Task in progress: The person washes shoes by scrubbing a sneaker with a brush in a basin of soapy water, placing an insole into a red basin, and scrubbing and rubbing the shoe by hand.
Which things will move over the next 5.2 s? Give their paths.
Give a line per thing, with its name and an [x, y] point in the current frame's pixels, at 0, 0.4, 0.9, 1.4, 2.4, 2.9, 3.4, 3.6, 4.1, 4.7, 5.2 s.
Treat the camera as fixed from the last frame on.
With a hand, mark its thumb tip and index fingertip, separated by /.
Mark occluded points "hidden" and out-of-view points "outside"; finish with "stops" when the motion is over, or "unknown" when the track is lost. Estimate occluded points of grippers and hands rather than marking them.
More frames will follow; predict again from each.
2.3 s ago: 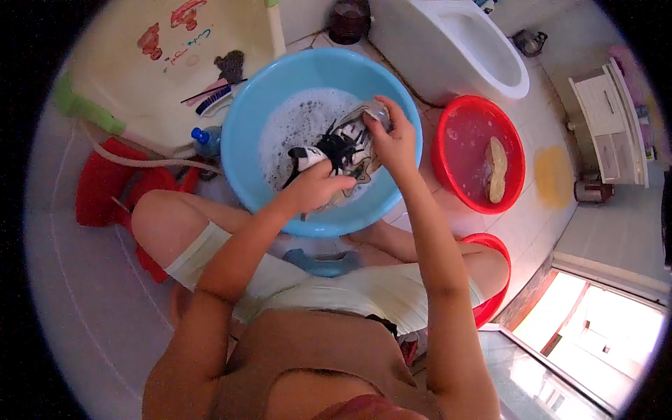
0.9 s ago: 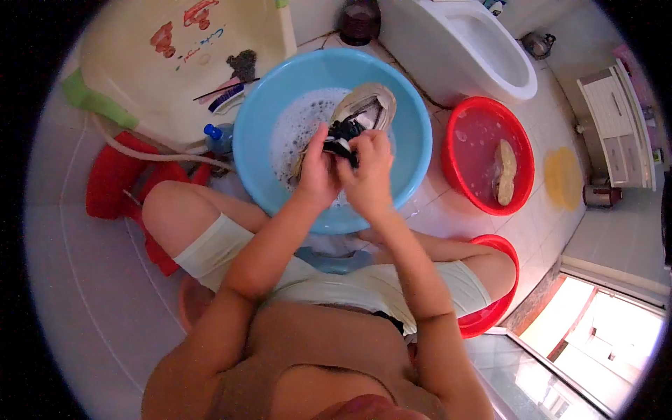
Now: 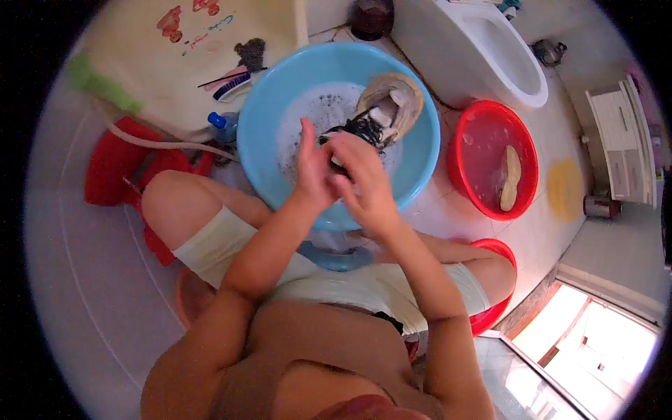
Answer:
white sneaker with black laces: [370, 124] [365, 129] [361, 131] [372, 141] [353, 165] [341, 153] [344, 151] [366, 156] [361, 148] [335, 132] [291, 117]
left hand: [298, 124]/[353, 133] [292, 122]/[340, 128] [295, 117]/[348, 119] [348, 136]/[367, 135] [367, 189]/[376, 178] [352, 176]/[361, 166] [357, 184]/[364, 170] [356, 193]/[368, 167] [342, 156]/[363, 149] [326, 115]/[339, 115] [288, 120]/[288, 115]
right hand: [329, 182]/[332, 152] [315, 204]/[324, 156] [360, 193]/[373, 156] [395, 126]/[409, 100] [369, 184]/[367, 153] [389, 170]/[392, 141] [357, 180]/[357, 145] [329, 166]/[316, 138] [397, 150]/[401, 144] [382, 108]/[372, 110] [348, 142]/[364, 129]

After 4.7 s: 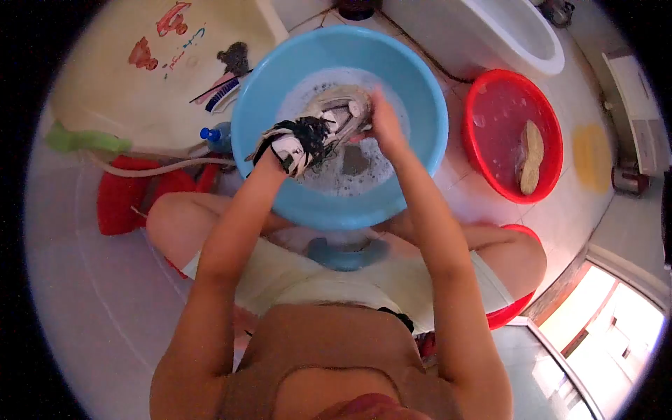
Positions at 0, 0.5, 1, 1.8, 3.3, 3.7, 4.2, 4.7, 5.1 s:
white sneaker with black laces: [315, 129] [274, 119] [289, 118] [287, 140] [267, 169] [271, 172] [271, 176] [270, 171] [274, 169]
white scrubbing brush: hidden hidden hidden [367, 103] [343, 135] [343, 138] [349, 138] stops
left hand: [300, 114]/[317, 110] [270, 123]/[271, 117] [289, 130]/[289, 122] [298, 153]/[299, 142] [304, 195]/[306, 183] [307, 201]/[307, 188] [300, 204]/[301, 190] [313, 200]/[309, 183] [303, 202]/[300, 187]
right hand: [361, 94]/[354, 97] [347, 131]/[363, 114] [330, 125]/[341, 115] [360, 103]/[360, 106] [354, 126]/[358, 136] [351, 127]/[354, 136] [361, 128]/[360, 138] [360, 132]/[366, 133] [357, 126]/[362, 136]

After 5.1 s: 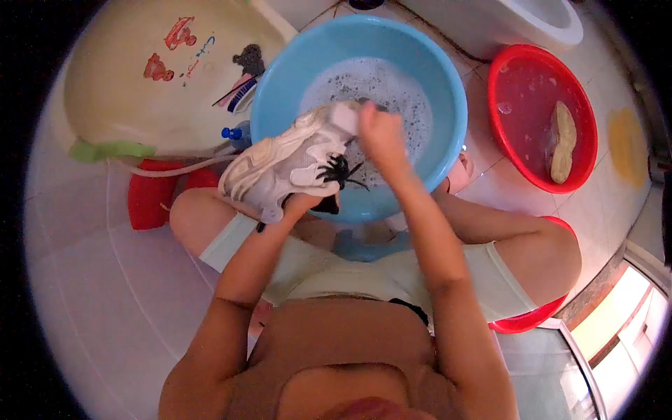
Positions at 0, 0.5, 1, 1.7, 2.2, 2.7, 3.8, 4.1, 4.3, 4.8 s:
white scrubbing brush: [353, 122] [331, 129] [332, 129] [336, 135] [342, 142] [337, 139] [330, 158] [342, 148] [334, 158] [330, 155]
left hand: [320, 193]/[318, 178] [328, 192]/[323, 176] [328, 186]/[326, 173] [336, 187]/[329, 170] [338, 191]/[331, 169] [344, 178]/[341, 158] [343, 178]/[339, 162] [338, 182]/[332, 165] [335, 181]/[332, 167] [329, 174]/[326, 159]
right hand: [358, 114]/[367, 124] [342, 118]/[353, 136] [341, 119]/[348, 125] [340, 123]/[352, 139] [343, 125]/[359, 139] [336, 123]/[356, 138] [339, 133]/[352, 151] [353, 138]/[360, 140] [345, 137]/[357, 145] [339, 132]/[356, 152]

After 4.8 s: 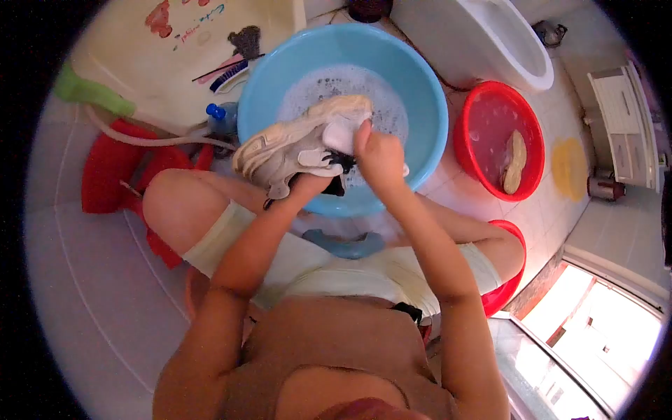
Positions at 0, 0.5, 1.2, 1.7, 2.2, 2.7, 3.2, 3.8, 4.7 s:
white sneaker with black laces: [302, 145] [302, 142] [302, 147] [304, 145] [312, 147] [325, 134] [321, 125] [317, 128] [333, 153]
white scrubbing brush: [350, 143] [343, 142] [335, 148] [344, 147] [402, 121] [394, 145] [329, 118] [309, 108] [323, 96]
left hand: [340, 162]/[336, 148] [341, 173]/[336, 157] [343, 173]/[338, 148] [329, 162]/[336, 141] [339, 171]/[335, 152] [312, 123]/[322, 122] [294, 97]/[321, 99] [276, 100]/[311, 112] [302, 110]/[320, 133]
right hand: [369, 123]/[372, 144] [355, 126]/[362, 140] [357, 121]/[365, 140] [366, 120]/[372, 142] [400, 119]/[405, 127] [370, 150]/[380, 143] [338, 135]/[342, 104] [311, 118]/[315, 101] [326, 99]/[331, 81]

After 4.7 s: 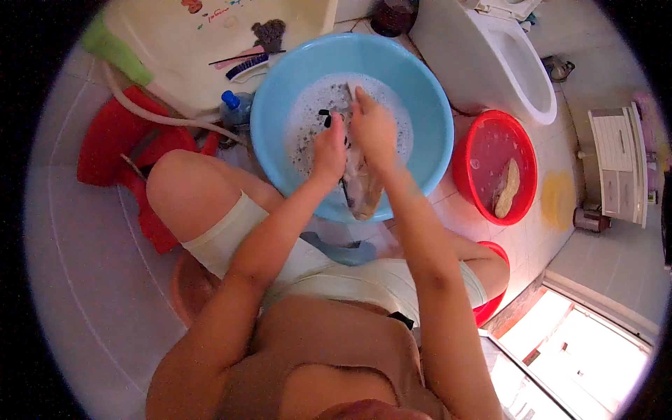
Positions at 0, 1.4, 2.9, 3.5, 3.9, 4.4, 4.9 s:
white sneaker with black laces: [353, 160] [341, 136] [349, 133] [355, 137] [351, 127] stops
white scrubbing brush: [353, 104] [350, 125] [399, 154] [358, 120] [372, 130] [379, 139] [362, 120]
left hand: [331, 113]/[341, 139] [331, 118]/[342, 125] [352, 140]/[351, 130] [359, 147]/[356, 135] [360, 147]/[357, 136] stops
right hand: [356, 107]/[362, 91] [350, 134]/[355, 121] [402, 171]/[405, 151] [373, 142]/[372, 123] [381, 148]/[381, 129] [384, 153]/[385, 137] [375, 146]/[374, 130]

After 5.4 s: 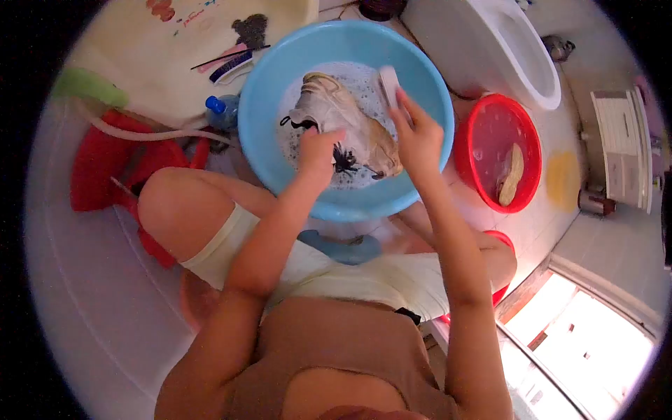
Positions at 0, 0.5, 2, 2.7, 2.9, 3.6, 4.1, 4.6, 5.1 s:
white sneaker with black laces: [341, 126] [328, 123] [333, 118] [341, 131] [346, 140] [358, 139] [367, 153] [347, 153] [348, 150]
white scrubbing brush: [394, 94] [352, 142] [366, 155] [358, 144] [359, 104] [384, 103] [391, 127] [347, 126] [346, 122]
left hand: [342, 127]/[342, 124] [306, 113]/[329, 127] [305, 100]/[323, 97] [324, 111]/[340, 115] [335, 115]/[351, 119] [359, 137]/[357, 123] [354, 144]/[341, 111] [341, 143]/[307, 104] [347, 141]/[315, 101]
right hand: [391, 113]/[395, 94] [360, 158]/[360, 137] [370, 166]/[375, 142] [361, 158]/[364, 140] [363, 118]/[371, 99] [383, 114]/[390, 101] [392, 147]/[398, 123] [353, 140]/[350, 122] [355, 135]/[355, 118]

